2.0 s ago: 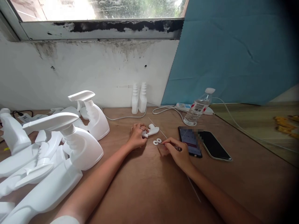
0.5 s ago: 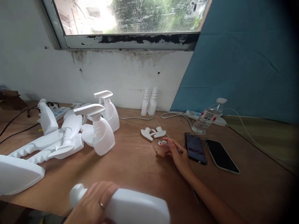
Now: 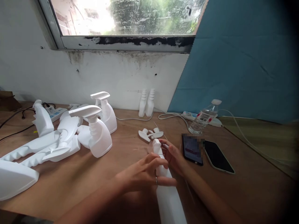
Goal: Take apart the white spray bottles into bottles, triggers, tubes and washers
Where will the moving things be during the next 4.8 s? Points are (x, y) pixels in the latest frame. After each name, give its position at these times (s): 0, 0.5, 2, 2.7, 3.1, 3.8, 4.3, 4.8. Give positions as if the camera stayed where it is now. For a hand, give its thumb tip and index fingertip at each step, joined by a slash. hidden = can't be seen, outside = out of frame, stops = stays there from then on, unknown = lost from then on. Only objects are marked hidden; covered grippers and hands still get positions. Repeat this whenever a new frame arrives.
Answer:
small screwdriver: hidden hidden (167, 131) (177, 128) (230, 127) (220, 126) (214, 125) (196, 137)
white plastic bottle: (168, 193) (164, 187) (158, 176) (148, 175) (151, 149) (135, 186) (152, 121) (135, 103)
white trigger head: (157, 146) (167, 140) (176, 128) (184, 130) (246, 130) (211, 126) (236, 129) (216, 128)
thin translucent tube: hidden hidden hidden (182, 142) (202, 129) (182, 161) (195, 159) (189, 172)
left hand: (163, 175)/(176, 183) (163, 175)/(166, 166) (153, 168)/(165, 154) (145, 161)/(160, 158) (145, 139)/(150, 131) (150, 209)/(161, 193) (147, 135)/(154, 121) (140, 102)/(133, 96)
right hand: (170, 143)/(159, 141) (170, 143)/(164, 141) (179, 138)/(172, 136) (190, 136)/(184, 132) (253, 134)/(247, 124) (214, 134)/(211, 131) (237, 136)/(229, 127) (209, 137)/(199, 133)

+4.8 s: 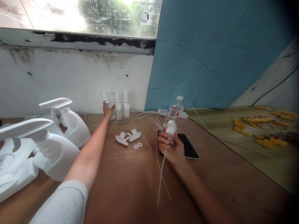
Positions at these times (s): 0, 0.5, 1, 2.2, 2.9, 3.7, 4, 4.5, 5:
small screwdriver: (165, 135) (163, 140) hidden (145, 145) (146, 151) (145, 167) (140, 176) (140, 174) (143, 167)
white trigger head: (171, 128) (162, 128) (137, 142) (118, 152) (117, 157) stops
thin translucent tube: (162, 172) (156, 169) hidden (162, 184) (152, 158) stops
left hand: (115, 106)/(107, 100) (112, 104)/(108, 102) (142, 145)/(139, 138) (121, 149)/(118, 147) (123, 151)/(121, 152) (123, 150)/(120, 150) (124, 150)/(120, 151) (123, 150)/(119, 151) (124, 154)/(120, 154)
right hand: (175, 133)/(168, 130) (164, 132)/(160, 131) unknown

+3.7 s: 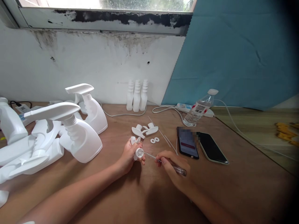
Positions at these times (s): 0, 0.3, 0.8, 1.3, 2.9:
small screwdriver: (169, 165) (163, 173) (162, 170) (166, 164) (175, 145)
white trigger head: (137, 149) (139, 150) (137, 148) (137, 150) (135, 136)
left hand: (143, 143)/(138, 143) (144, 143)/(138, 143) (142, 143)/(136, 144) (143, 147)/(138, 146) (137, 137)/(137, 135)
right hand: (163, 158)/(157, 162) (158, 165)/(152, 167) (156, 162)/(151, 166) (159, 156)/(155, 163) (166, 139)/(163, 141)

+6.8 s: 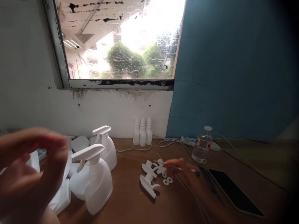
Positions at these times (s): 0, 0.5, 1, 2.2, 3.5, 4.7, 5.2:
small screwdriver: (185, 169) (188, 161) (185, 155) hidden (249, 155) hidden (183, 146)
white plastic bottle: (99, 187) (104, 193) (159, 198) (158, 192) (132, 130) (138, 129) (138, 129)
white trigger head: (90, 154) (111, 160) (171, 142) (178, 137) (287, 109) (154, 150) (138, 137)
thin translucent tube: hidden hidden hidden hidden (264, 189) (190, 197) (194, 183)
right hand: (179, 158)/(165, 165) (171, 154)/(168, 162) (164, 158)/(162, 155) (177, 143)/(168, 145) outside/(271, 122) (165, 149)/(174, 162) (171, 144)/(169, 148)

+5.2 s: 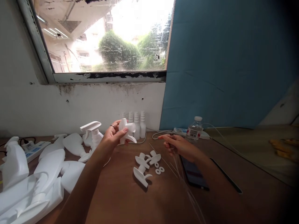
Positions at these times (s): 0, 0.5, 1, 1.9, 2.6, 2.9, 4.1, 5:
small screwdriver: (172, 137) (178, 135) (169, 151) (170, 156) (165, 161) (158, 168) (164, 161) (165, 158)
white trigger head: (127, 131) (124, 138) (135, 141) (137, 140) (132, 138) (132, 138) (131, 140) (133, 142)
thin translucent tube: (180, 171) (192, 196) stops
left hand: (129, 127)/(128, 122) (127, 126)/(128, 133) (138, 131)/(136, 140) (140, 134)/(138, 140) (135, 131)/(133, 136) (134, 130)/(132, 134) (132, 129)/(132, 138) (134, 129)/(136, 139)
right hand: (161, 136)/(160, 140) (179, 122)/(170, 129) (161, 148)/(158, 149) (159, 150)/(156, 156) (155, 159)/(146, 156) (152, 164)/(141, 158) (155, 158)/(145, 154) (160, 154)/(150, 154)

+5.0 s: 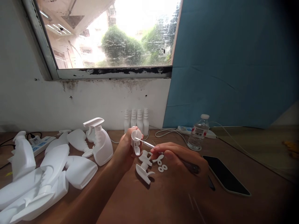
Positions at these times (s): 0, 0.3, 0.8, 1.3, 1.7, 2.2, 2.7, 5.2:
small screwdriver: (171, 156) (171, 155) (176, 149) (181, 146) (181, 146) (181, 147) (181, 145) hidden
white trigger head: (136, 139) (138, 140) (138, 142) (132, 158) (134, 159) stops
small white washer: (136, 135) (138, 137) (148, 135) (161, 173) stops
white plastic bottle: (103, 147) (103, 147) (103, 147) (103, 147) (103, 147) (103, 147) (114, 158) (113, 128)
white trigger head with tube: (94, 122) (94, 122) (94, 122) (94, 122) (94, 122) (96, 121) (117, 126) hidden
left hand: (137, 126)/(140, 136) (140, 128)/(140, 138) (144, 138)/(139, 143) (137, 155)/(131, 155) (140, 153)/(135, 155) (100, 118)/(94, 112) (117, 126)/(113, 120) (114, 129)/(111, 123)
right hand: (165, 153)/(155, 152) (169, 153)/(157, 151) (173, 146)/(162, 144) (170, 137)/(171, 151) (170, 137)/(170, 150) (169, 137)/(170, 151) (167, 137)/(161, 142) unknown

